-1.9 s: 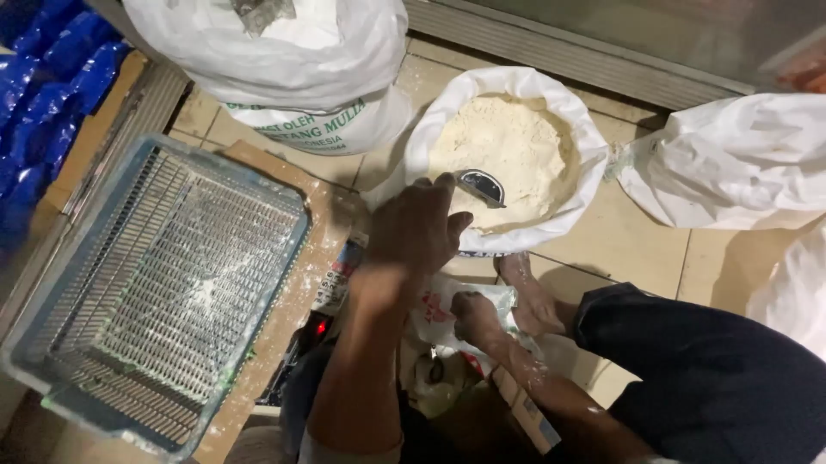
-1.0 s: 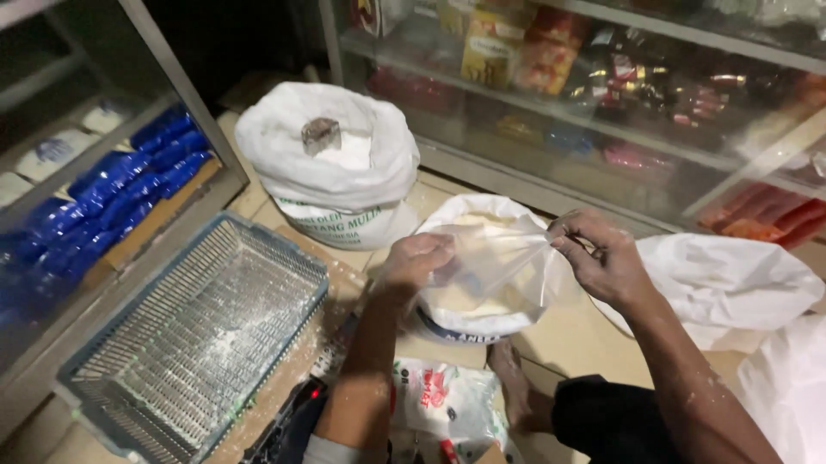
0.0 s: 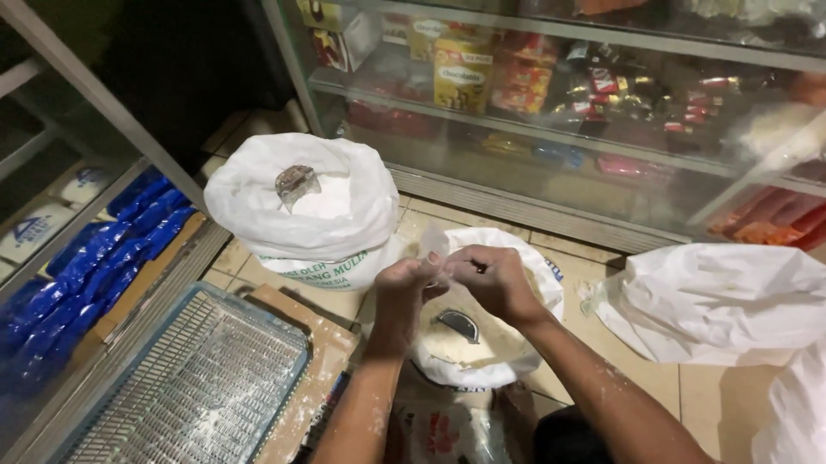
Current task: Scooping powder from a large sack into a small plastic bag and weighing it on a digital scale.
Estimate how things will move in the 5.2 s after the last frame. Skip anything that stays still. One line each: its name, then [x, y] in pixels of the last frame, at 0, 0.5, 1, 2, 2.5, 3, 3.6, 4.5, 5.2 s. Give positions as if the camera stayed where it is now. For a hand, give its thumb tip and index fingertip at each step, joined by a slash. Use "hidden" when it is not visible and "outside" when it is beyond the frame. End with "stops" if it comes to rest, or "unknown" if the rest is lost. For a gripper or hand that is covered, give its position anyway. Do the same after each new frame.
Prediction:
small clear plastic bag: [435, 255] [420, 274] [448, 276] [445, 272] [454, 268] [415, 263] [399, 271] [360, 262] [351, 267]
metal scoop with dark rim: [456, 326] [456, 326] [456, 326] [456, 326] [456, 326] [456, 326] [456, 326] [438, 272] [459, 259]
left hand: [440, 262]/[430, 281] [424, 250]/[418, 265] [417, 253]/[414, 263] [400, 223]/[416, 248] [472, 265]/[450, 272] [395, 256]/[385, 247] [367, 245]/[368, 234] [329, 251]/[332, 238] [318, 255]/[322, 248]
right hand: [445, 263]/[445, 261] [431, 277]/[434, 263] [489, 245]/[483, 234] [471, 232]/[474, 254] [481, 252]/[483, 252] [456, 279]/[435, 276] [437, 275]/[439, 241] [451, 281]/[444, 272] [459, 271]/[457, 252]

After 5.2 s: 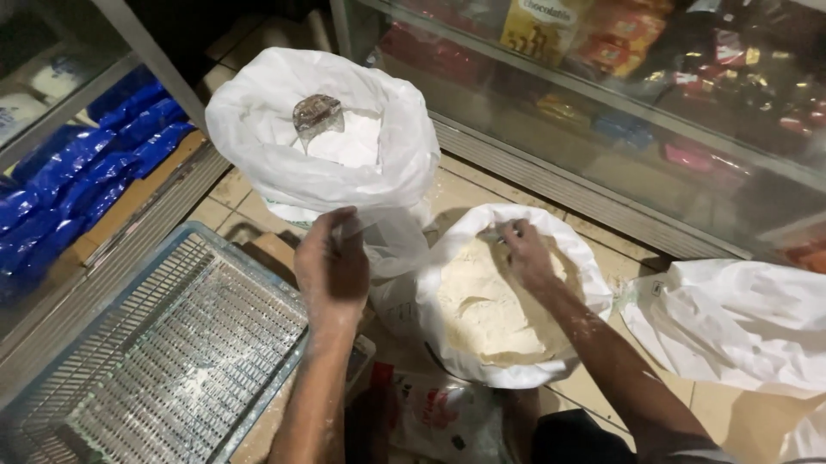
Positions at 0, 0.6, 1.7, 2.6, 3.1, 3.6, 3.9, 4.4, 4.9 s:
small clear plastic bag: [391, 241] [388, 244] [403, 249] [427, 259] [431, 261] [431, 265] [435, 264] stops
metal scoop with dark rim: [503, 237] [456, 274] [516, 245] [521, 265] [536, 290] [522, 294] [510, 271] [523, 288] [497, 298]
left hand: [353, 221]/[357, 212] [350, 225]/[355, 212] [364, 223]/[372, 214] [394, 230]/[402, 222] [399, 232]/[409, 223] [399, 232]/[404, 229] [400, 234]/[405, 232] [396, 233]/[404, 231] [405, 237]/[407, 233]
right hand: [499, 249]/[500, 227] [459, 281]/[451, 274] [533, 248]/[529, 240] [529, 264]/[541, 270] [555, 296]/[563, 296] [524, 307]/[529, 299] [517, 278]/[520, 262] [532, 301]/[532, 281] [502, 315]/[508, 304]

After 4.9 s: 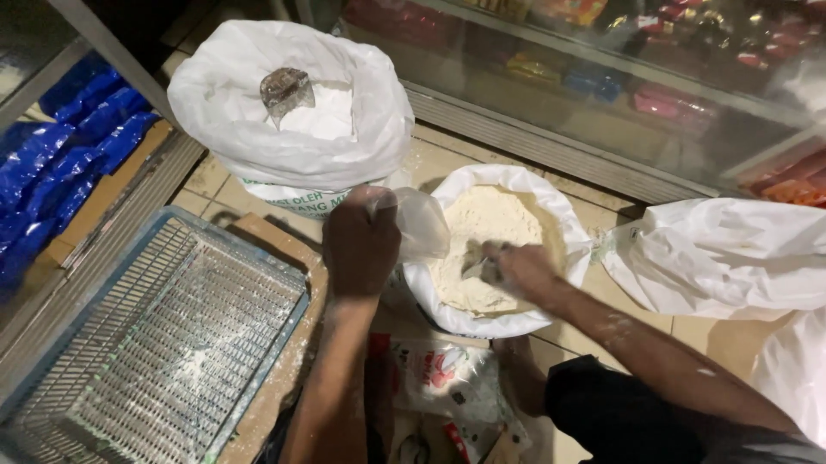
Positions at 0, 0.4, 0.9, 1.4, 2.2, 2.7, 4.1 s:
small clear plastic bag: [419, 227] [424, 232] [423, 231] [424, 236] [430, 236] [477, 228] [470, 217]
metal scoop with dark rim: [479, 262] [482, 297] [467, 255] [530, 232] [492, 259] [553, 224] [552, 245]
left hand: [386, 200]/[387, 198] [387, 199]/[390, 201] [382, 202]/[392, 199] [390, 200]/[393, 201] [403, 201]/[403, 216] [468, 196]/[456, 211] [446, 182]/[445, 191]
right hand: [484, 278]/[490, 267] [500, 303]/[494, 292] [482, 259]/[487, 243] [545, 240]/[552, 215] [509, 252]/[506, 252] [575, 224]/[577, 219] [567, 245]/[575, 220]

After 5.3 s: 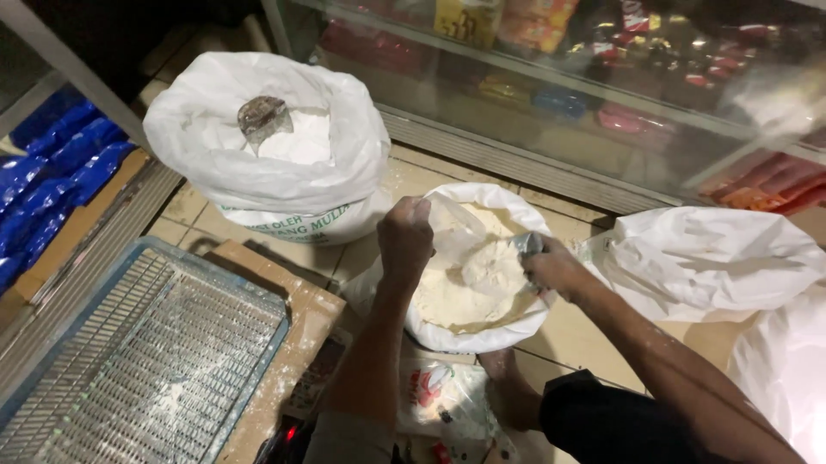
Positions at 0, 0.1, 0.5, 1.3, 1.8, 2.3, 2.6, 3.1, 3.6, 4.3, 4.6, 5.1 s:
small clear plastic bag: [450, 232] [454, 231] [474, 237] [457, 232] [452, 229] [449, 230] [450, 226] [449, 231] [454, 230] [466, 231] [482, 246] [464, 240]
metal scoop with dark rim: [503, 263] [518, 251] [529, 226] [520, 197] [496, 268] [432, 296] [492, 269] [489, 278] [466, 291] [526, 227] [496, 226] [477, 219]
left hand: [424, 204]/[428, 211] [426, 202]/[432, 211] [463, 210]/[463, 222] [423, 204]/[427, 219] [408, 198]/[422, 213] [407, 201]/[415, 206] [415, 198]/[421, 210] [417, 203]/[421, 210] [418, 202]/[420, 207] [444, 208]/[445, 218] [467, 213]/[467, 227] [438, 214]/[437, 228]
right hand: [523, 263]/[519, 253] [537, 248]/[536, 238] [551, 229]/[559, 214] [540, 210]/[548, 180] [499, 265]/[494, 252] [441, 303]/[423, 293] [498, 281]/[488, 265] [498, 292]/[496, 271] [479, 294]/[475, 286] [553, 226]/[554, 214] [509, 232]/[509, 215] [496, 229]/[489, 199]

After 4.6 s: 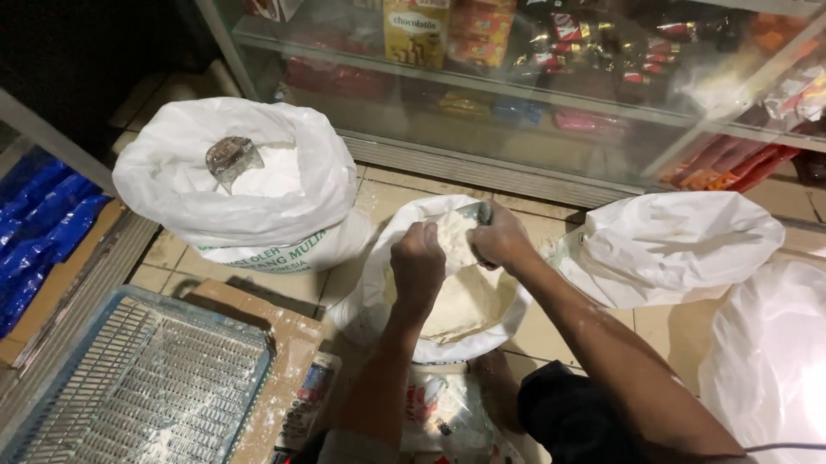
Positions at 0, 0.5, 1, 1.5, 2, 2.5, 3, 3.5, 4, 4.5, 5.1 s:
small clear plastic bag: [448, 251] [432, 248] [428, 248] [417, 248] [409, 246] [409, 244] [414, 244] [415, 245] [416, 241] [419, 238] [433, 244]
metal scoop with dark rim: [462, 231] [440, 226] [477, 231] [459, 277] [449, 235] [445, 278] [449, 300] [464, 272] [443, 287] [495, 241] [444, 228]
left hand: [430, 221]/[432, 235] [404, 225]/[406, 240] [404, 236]/[396, 246] [381, 225]/[383, 233] [364, 224]/[371, 235] [361, 219]/[372, 233] [371, 220]/[378, 234] [384, 222]/[385, 233] [387, 223]/[384, 233] [394, 220]/[390, 229] [416, 231]/[414, 240]
right hand: [474, 235]/[473, 219] [459, 234]/[450, 206] [487, 236]/[480, 209] [463, 282]/[456, 272] [464, 247]/[449, 227] [457, 292]/[447, 275] [460, 304]/[446, 288] [479, 287]/[480, 269] [452, 295]/[449, 289] [514, 241]/[512, 231] [448, 239]/[454, 217]

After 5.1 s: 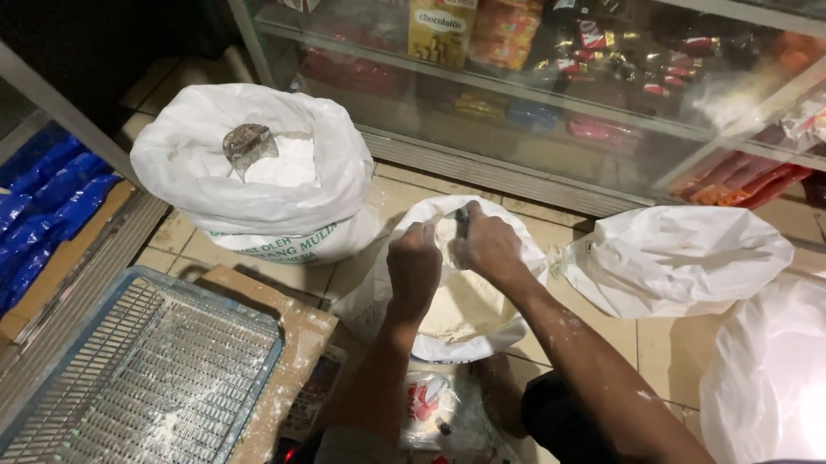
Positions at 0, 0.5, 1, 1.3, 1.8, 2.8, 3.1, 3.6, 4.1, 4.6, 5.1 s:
small clear plastic bag: [447, 245] [430, 249] [433, 250] [431, 245] [434, 246] [430, 249] [429, 246] [432, 243] [434, 241] [438, 245] [447, 252]
metal scoop with dark rim: [458, 229] [454, 210] [485, 289] [479, 288] [461, 296] [470, 276] [466, 287] [465, 287] [457, 297] [502, 270] [468, 231]
left hand: [430, 230]/[428, 240] [399, 226]/[401, 239] [398, 224]/[401, 233] [400, 223]/[401, 236] [403, 223]/[400, 236] [398, 221]/[399, 232] [399, 221]/[397, 233] [401, 224]/[401, 234] [404, 224]/[405, 233] [411, 227]/[410, 236] [425, 233]/[421, 243]
right hand: [461, 240]/[469, 218] [474, 221]/[479, 187] [495, 291]/[489, 273] [490, 295]/[487, 275] [465, 313]/[461, 301] [484, 284]/[473, 267] [475, 290]/[464, 270] [466, 305]/[464, 290] [470, 302]/[464, 295] [520, 270]/[516, 258] [483, 240]/[482, 217]

